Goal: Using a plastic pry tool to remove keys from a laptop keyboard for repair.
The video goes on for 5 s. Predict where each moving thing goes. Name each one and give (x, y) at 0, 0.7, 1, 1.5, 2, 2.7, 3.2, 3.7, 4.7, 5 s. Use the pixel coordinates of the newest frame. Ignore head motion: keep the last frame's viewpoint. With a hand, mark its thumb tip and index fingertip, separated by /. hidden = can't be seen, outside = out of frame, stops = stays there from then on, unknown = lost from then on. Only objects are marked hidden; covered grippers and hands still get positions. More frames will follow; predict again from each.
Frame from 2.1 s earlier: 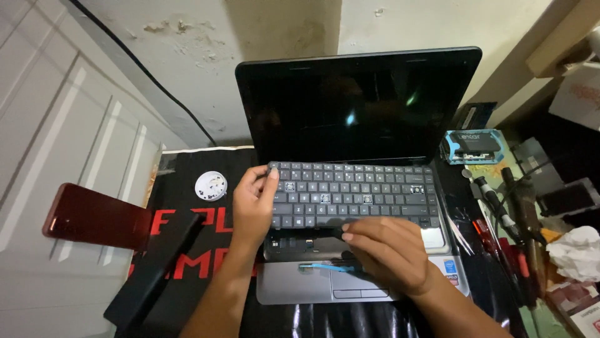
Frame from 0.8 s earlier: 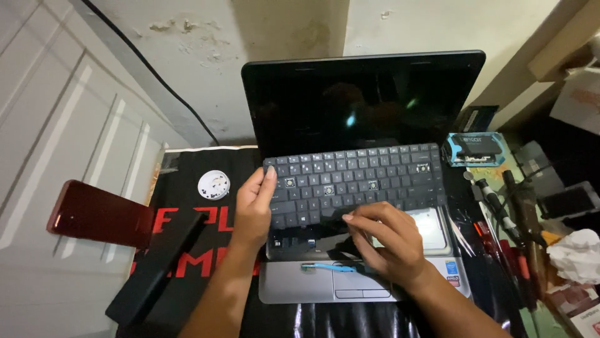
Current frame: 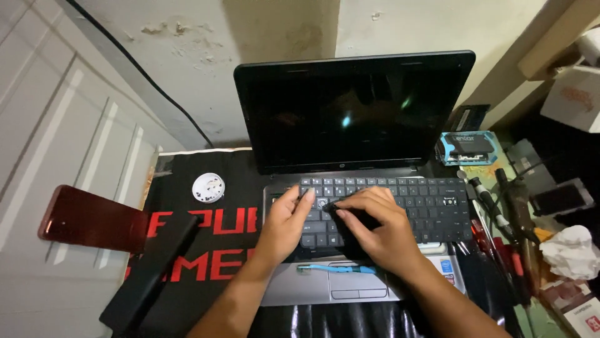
black laptop keyboard: (382, 213) (393, 216) (394, 216) (394, 216) (394, 215) (403, 207) (411, 200) stops
left hand: (308, 196)/(321, 200) (321, 203)/(326, 197) (332, 210)/(329, 193) (327, 211)/(329, 191) (327, 213)/(329, 187) (333, 197)/(340, 182) (340, 185)/(345, 165) (344, 194)/(351, 182) (346, 196)/(354, 185) (346, 197)/(353, 187)
right hand: (340, 211)/(336, 207) (337, 212)/(333, 208) (339, 210)/(335, 207) (338, 217)/(331, 211) (344, 220)/(333, 218) (356, 206)/(350, 192) (367, 192)/(358, 182) (373, 202)/(361, 186) (365, 204)/(359, 192) (363, 203)/(357, 193)

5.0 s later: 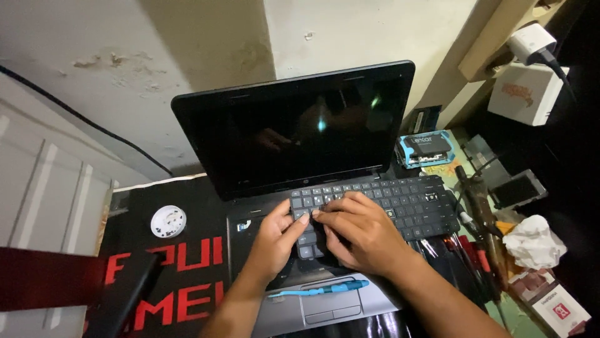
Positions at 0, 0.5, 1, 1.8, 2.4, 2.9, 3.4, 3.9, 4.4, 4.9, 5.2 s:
black laptop keyboard: (373, 215) (372, 216) (370, 221) (333, 216) (319, 204) (281, 212) (270, 204) (259, 199) (259, 200) (269, 201) (249, 212)
blue toothbrush: (320, 290) (320, 290) (320, 290) (320, 290) (320, 290) (320, 290) (320, 290) (314, 291) (404, 171) (384, 184) (364, 193)
left hand: (309, 218)/(316, 205) (309, 218)/(318, 202) (304, 217)/(313, 203) (273, 204)/(287, 195) (225, 198)/(257, 187) (320, 260)/(320, 241) (290, 233)/(294, 221) (275, 230)/(272, 219) (273, 227)/(261, 198) (280, 243)/(286, 223) (296, 231)/(293, 224)
right hand: (324, 225)/(315, 216) (326, 224)/(316, 217) (324, 224)/(314, 216) (356, 265)/(356, 167) (373, 247)/(375, 157) (342, 255)/(365, 159) (435, 175)/(422, 194) (319, 301)/(305, 290) (392, 182)/(385, 173) (360, 190)/(353, 188) (342, 203)/(333, 200)

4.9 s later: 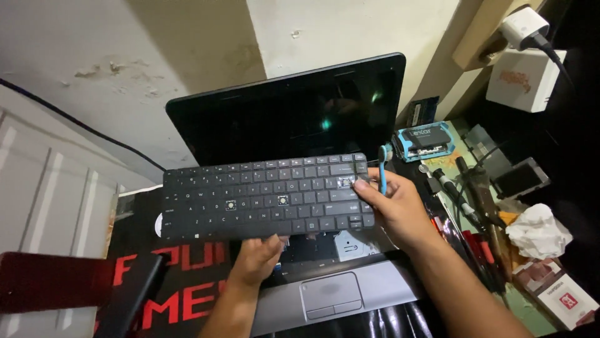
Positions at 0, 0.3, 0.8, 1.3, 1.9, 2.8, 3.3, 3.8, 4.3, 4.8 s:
black laptop keyboard: (267, 199) (249, 211) (243, 208) (241, 207) (234, 207) stops
blue toothbrush: (382, 178) (362, 188) (361, 179) (353, 183) (354, 186) (346, 189) (347, 191) (350, 186) (344, 195) (352, 188)
left hand: (281, 240)/(286, 220) (296, 228)/(294, 221) (296, 222)/(297, 219) (298, 216)/(290, 228) (291, 213)/(289, 201) (292, 216)/(292, 214) (290, 219)/(290, 207) (291, 215)/(285, 202) (291, 217)/(288, 202) (292, 218)/(292, 210)
right hand: (356, 185)/(350, 183) (338, 198)/(330, 196) (363, 186)/(350, 168) (355, 192)/(351, 177) (359, 196)/(350, 182) (351, 202)/(340, 184) (355, 203)/(343, 186) (354, 199)/(347, 182) (346, 205)/(336, 190) (354, 197)/(347, 182)

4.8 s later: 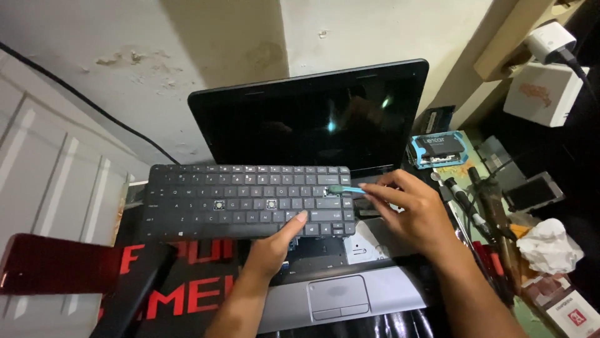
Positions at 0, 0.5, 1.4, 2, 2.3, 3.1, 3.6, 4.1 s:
right hand: (367, 201)/(361, 186) (360, 206)/(352, 190) (370, 204)/(361, 189) (364, 202)/(358, 197) (365, 201)/(359, 195) (375, 194)/(369, 188) (367, 195)/(360, 191) (375, 189)/(365, 187)

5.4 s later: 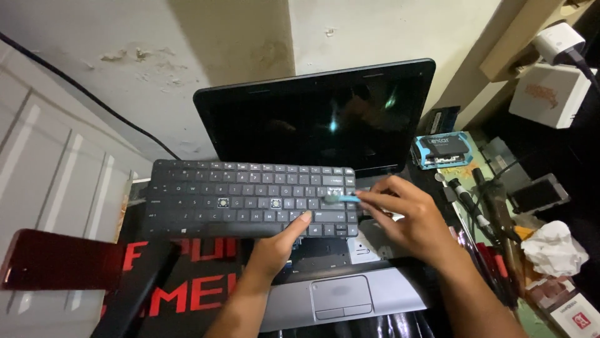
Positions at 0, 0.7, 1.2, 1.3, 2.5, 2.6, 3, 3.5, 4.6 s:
blue toothbrush: (362, 200) (366, 193) (370, 191) (366, 199) (363, 194) (359, 199) (366, 192) (368, 196) (350, 250)
left hand: (314, 226)/(303, 218) (307, 221)/(307, 198) (309, 223)/(308, 208) (307, 219)/(306, 202) (311, 225)/(309, 205) (318, 225)/(308, 223) (310, 220)/(304, 212) (307, 224)/(306, 209) (307, 223)/(300, 212)
right hand: (362, 205)/(355, 198) (370, 196)/(363, 190) (375, 197)/(370, 191) (369, 202)/(363, 196) (366, 201)/(360, 192) (361, 204)/(355, 196) (371, 199)/(365, 195) (374, 200)/(369, 197) (356, 259)/(354, 253)

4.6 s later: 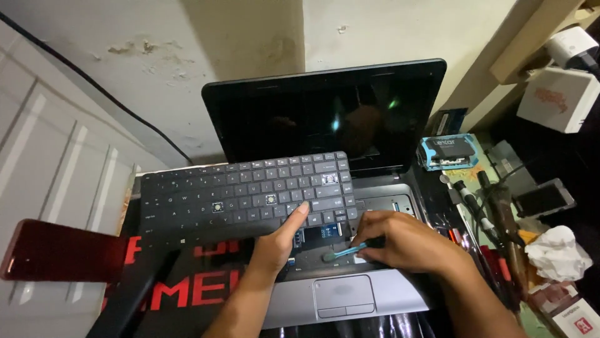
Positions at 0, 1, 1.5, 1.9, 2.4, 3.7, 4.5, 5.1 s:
black laptop keyboard: (247, 200) (269, 203) stops
left hand: (313, 220)/(305, 209) (329, 224)/(329, 207) (331, 226)/(331, 214) (329, 223)/(333, 221) (331, 227)/(331, 214) (330, 227)/(331, 222) (332, 227)/(330, 218) (331, 225)/(333, 213)
right hand: (362, 258)/(359, 252) (359, 208)/(363, 202) (362, 208)/(366, 203) (362, 211)/(365, 200) (362, 211)/(366, 204) (367, 205)/(372, 201) (363, 209)/(367, 201) (363, 210)/(366, 203)

